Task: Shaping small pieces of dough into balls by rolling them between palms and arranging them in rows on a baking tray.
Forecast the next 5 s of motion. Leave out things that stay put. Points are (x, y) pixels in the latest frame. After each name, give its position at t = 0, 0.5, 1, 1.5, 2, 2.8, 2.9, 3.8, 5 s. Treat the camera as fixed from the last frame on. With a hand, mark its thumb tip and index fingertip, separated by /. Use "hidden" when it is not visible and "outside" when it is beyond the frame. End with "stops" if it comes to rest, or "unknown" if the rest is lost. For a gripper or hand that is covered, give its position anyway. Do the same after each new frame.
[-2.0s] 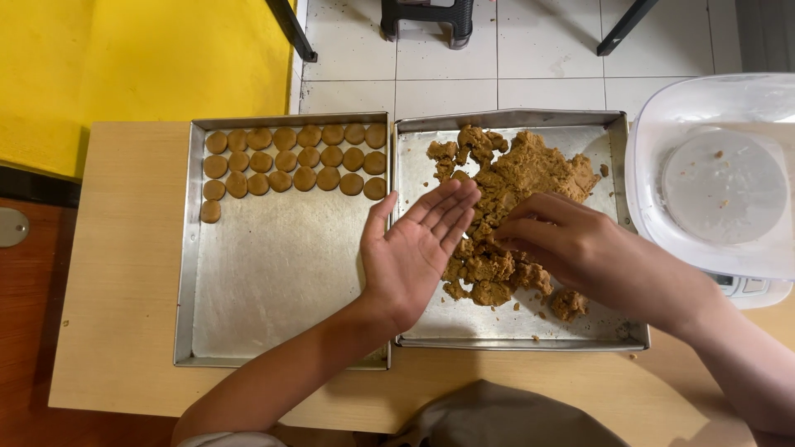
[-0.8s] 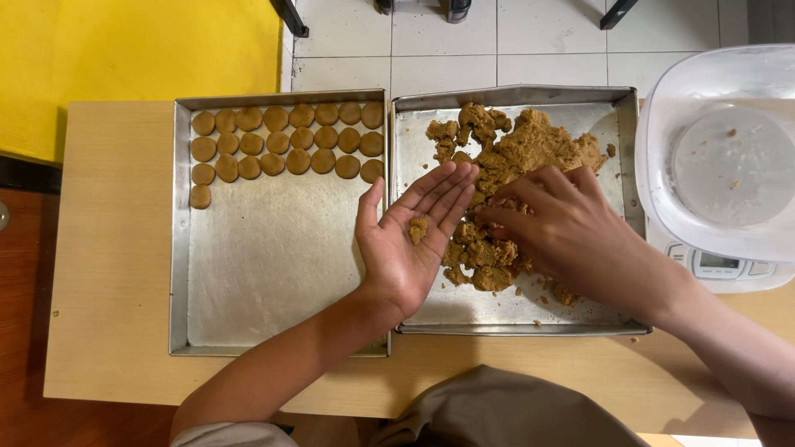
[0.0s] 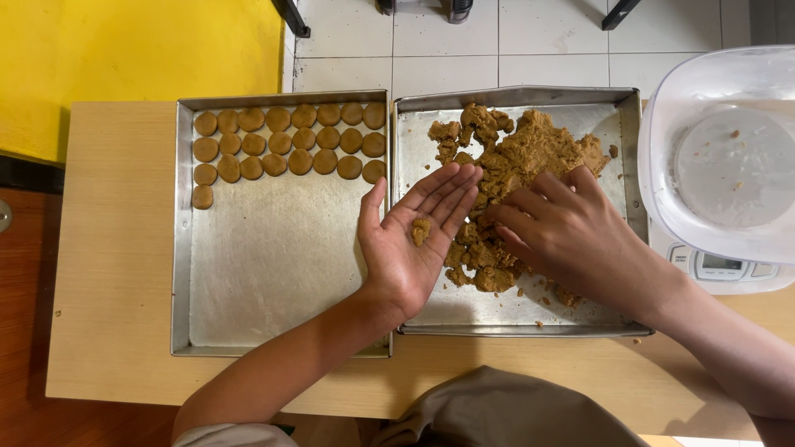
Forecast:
small piece of brown dough: (421, 230) (421, 230) (421, 231) (422, 232) (447, 249) (454, 245) (454, 245) (424, 228) hidden
left hand: (385, 176)/(456, 170) (386, 176)/(455, 170) (386, 176)/(455, 171) (387, 176)/(456, 172) (422, 180)/(502, 194) (430, 179)/(509, 202) (430, 178)/(509, 201) (372, 176)/(458, 164) (420, 179)/(518, 201)
right hand: (499, 231)/(503, 219) (541, 230)/(514, 216) (540, 226)/(512, 213) (498, 243)/(508, 222) (476, 266)/(466, 248) (481, 256)/(476, 246) (484, 256)/(473, 248) (521, 225)/(481, 196) (477, 289)/(449, 263)

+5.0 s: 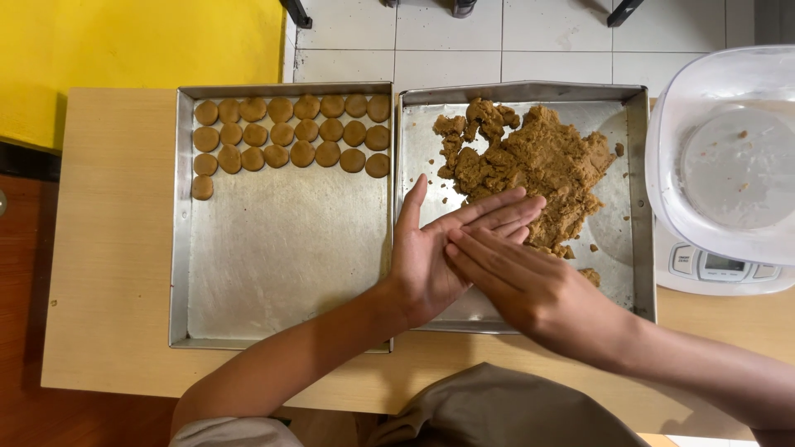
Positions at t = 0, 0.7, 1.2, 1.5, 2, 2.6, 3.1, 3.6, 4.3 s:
right hand: (481, 285)/(454, 259) (468, 337)/(446, 263) (476, 300)/(455, 232) (488, 302)/(460, 247) (467, 320)/(442, 257) (469, 299)/(447, 237) (481, 320)/(453, 260) (474, 293)/(453, 227) (466, 306)/(446, 251)

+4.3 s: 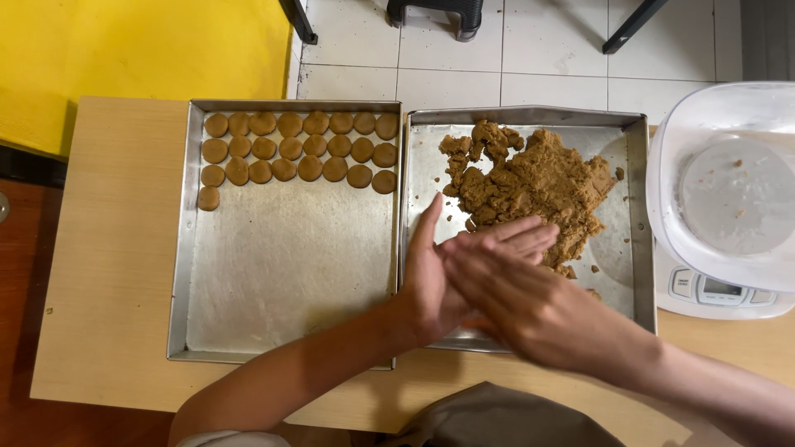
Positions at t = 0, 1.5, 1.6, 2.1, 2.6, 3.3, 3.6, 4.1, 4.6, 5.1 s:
left hand: (438, 193)/(539, 220) (437, 192)/(537, 215) (436, 192)/(541, 224) (430, 189)/(528, 209) (422, 193)/(530, 217) (419, 190)/(513, 204) (416, 188)/(508, 201) (428, 194)/(525, 218) (434, 194)/(519, 209) (428, 193)/(519, 217)
right hand: (471, 323)/(453, 268) (487, 312)/(460, 259) (476, 322)/(451, 273) (490, 306)/(463, 250) (474, 335)/(451, 276) (493, 310)/(466, 262) (481, 328)/(456, 268) (472, 314)/(449, 257) (479, 306)/(452, 249) (475, 330)/(447, 268)

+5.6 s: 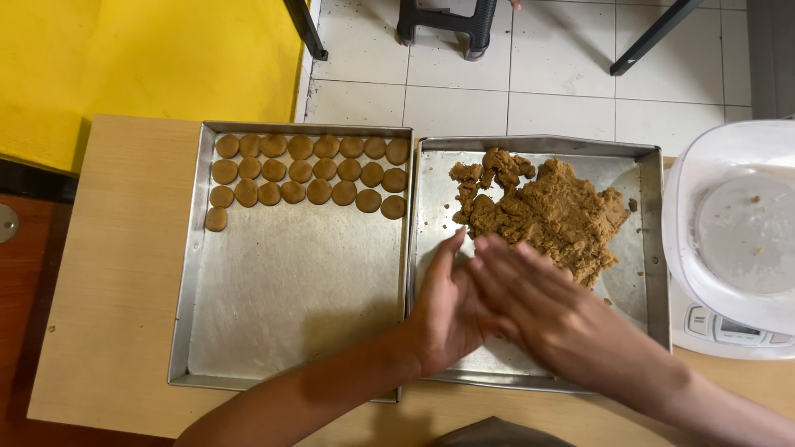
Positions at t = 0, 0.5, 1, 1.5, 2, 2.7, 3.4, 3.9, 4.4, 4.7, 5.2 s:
small piece of brown dough: hidden hidden hidden hidden (451, 271) (465, 283) hidden hidden hidden hidden hidden
left hand: (457, 230)/(536, 250) (442, 226)/(530, 250) (460, 232)/(538, 255) (438, 221)/(521, 232) (414, 204)/(503, 210) (427, 208)/(528, 217) (443, 222)/(531, 224) (436, 223)/(522, 221) (435, 220)/(518, 220) stops
right hand: (489, 341)/(470, 275) (495, 362)/(464, 299) (497, 345)/(473, 282) (502, 361)/(477, 302) (513, 321)/(498, 266) (481, 307)/(474, 269) (658, 260)/(654, 237) unknown

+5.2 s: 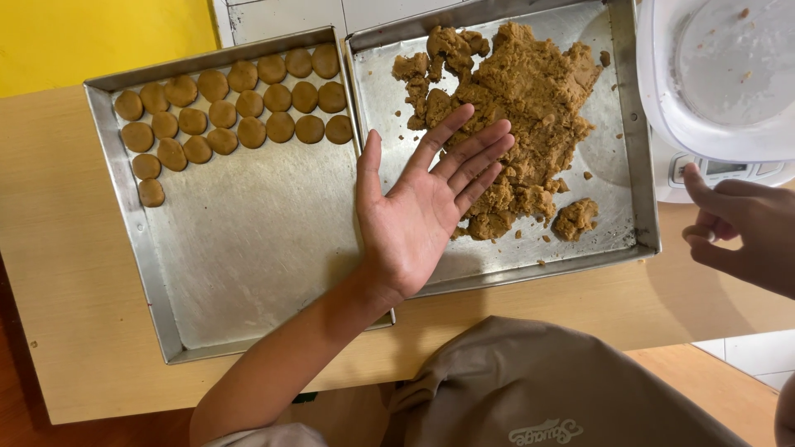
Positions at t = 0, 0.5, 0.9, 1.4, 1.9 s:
small piece of brown dough: hidden hidden (648, 372) (559, 269) (542, 251)
right hand: (692, 238)/(680, 171) (685, 305)/(681, 293) (654, 384)/(624, 386) (570, 295)/(540, 267) (542, 273)/(527, 247)

